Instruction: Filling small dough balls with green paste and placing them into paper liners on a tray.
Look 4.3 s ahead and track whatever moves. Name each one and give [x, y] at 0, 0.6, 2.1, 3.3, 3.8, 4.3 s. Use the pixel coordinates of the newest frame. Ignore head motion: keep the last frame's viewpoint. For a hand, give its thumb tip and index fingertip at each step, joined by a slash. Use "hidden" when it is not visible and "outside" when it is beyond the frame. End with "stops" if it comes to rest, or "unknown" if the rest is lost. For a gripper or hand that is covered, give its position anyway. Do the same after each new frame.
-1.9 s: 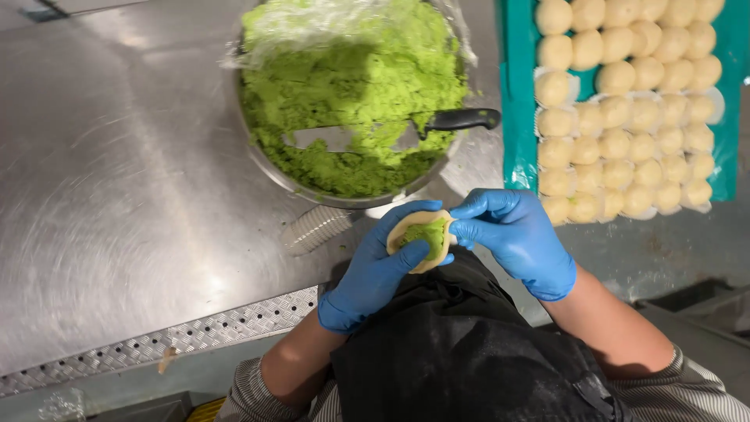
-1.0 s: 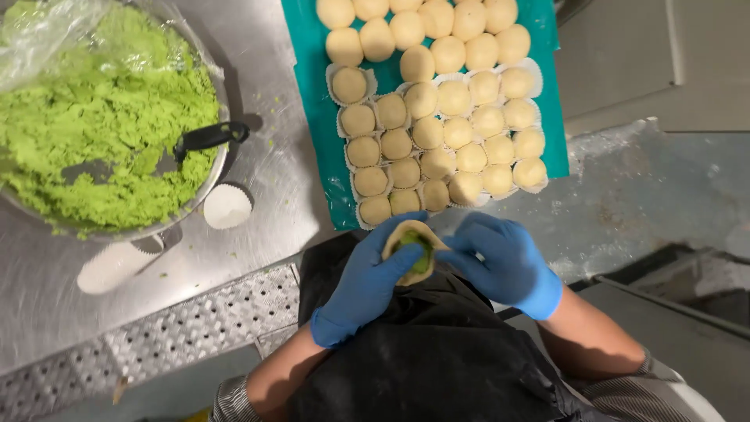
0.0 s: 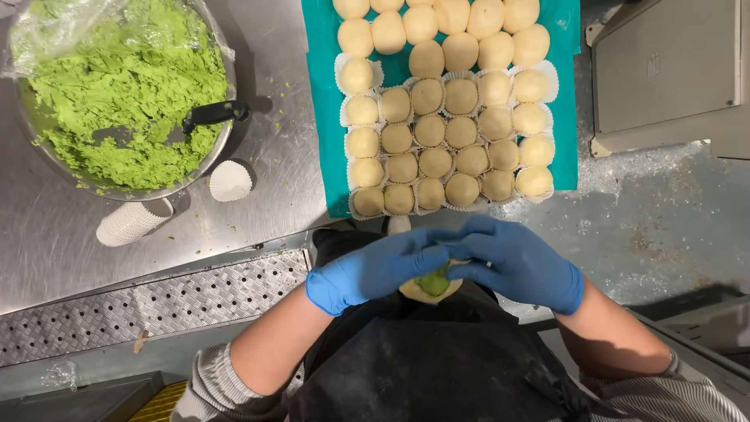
dough ball with green filling: [431, 281] [437, 251] [433, 243] [439, 255] [449, 266] [441, 279]
left hand: [445, 258]/[463, 239] [450, 250]/[461, 225] [441, 245]/[453, 213] [443, 262]/[455, 224] [438, 259]/[462, 230] [396, 207]/[482, 200]
right hand: [453, 284]/[445, 251] [466, 255]/[470, 245] [460, 244]/[461, 230] [454, 271]/[464, 255] [459, 284]/[461, 254] [436, 297]/[455, 282]

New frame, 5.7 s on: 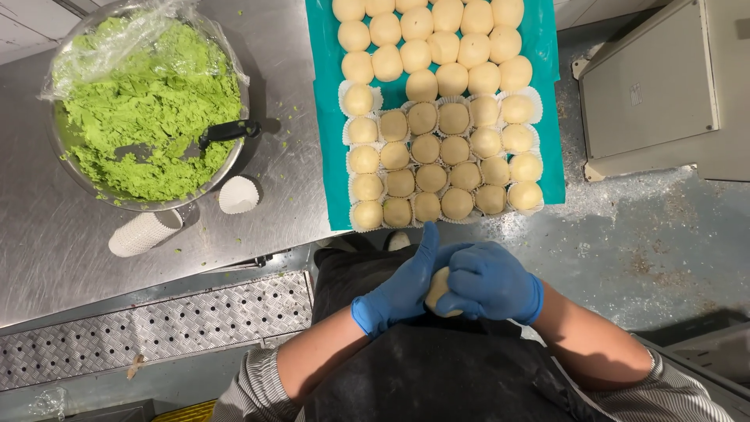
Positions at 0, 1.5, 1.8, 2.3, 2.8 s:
dough ball with green filling: [444, 292] [434, 261] [419, 294] [364, 286] [308, 278]
left hand: [437, 236]/[470, 237] [400, 218]/[454, 203] [353, 231]/[438, 195] [273, 234]/[388, 177] [245, 225]/[331, 184]
right hand: [445, 308]/[451, 287] [462, 282]/[470, 238] [398, 316]/[400, 273] [359, 330]/[348, 301] [293, 307]/[282, 261]

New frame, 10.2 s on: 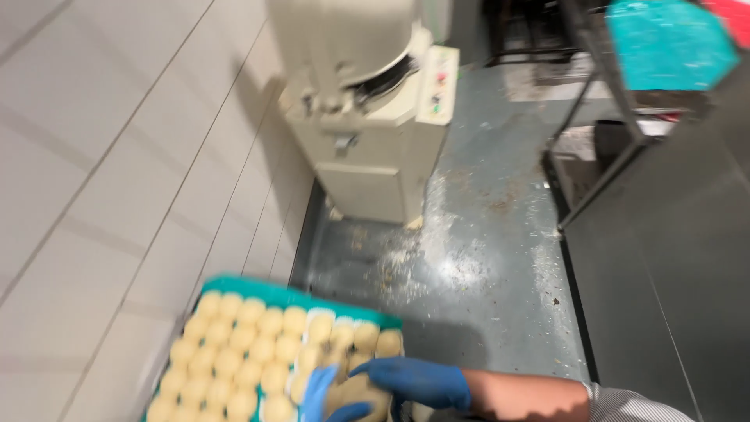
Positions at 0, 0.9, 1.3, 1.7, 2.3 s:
plain dough ball: [357, 399] outside outside outside outside
left hand: [368, 417]/[370, 409] outside [326, 409]/[309, 385] [318, 393]/[312, 384] outside/[427, 411]
right hand: [377, 381]/[361, 377] outside [457, 384]/[451, 379] [493, 380]/[486, 375] outside/[415, 394]

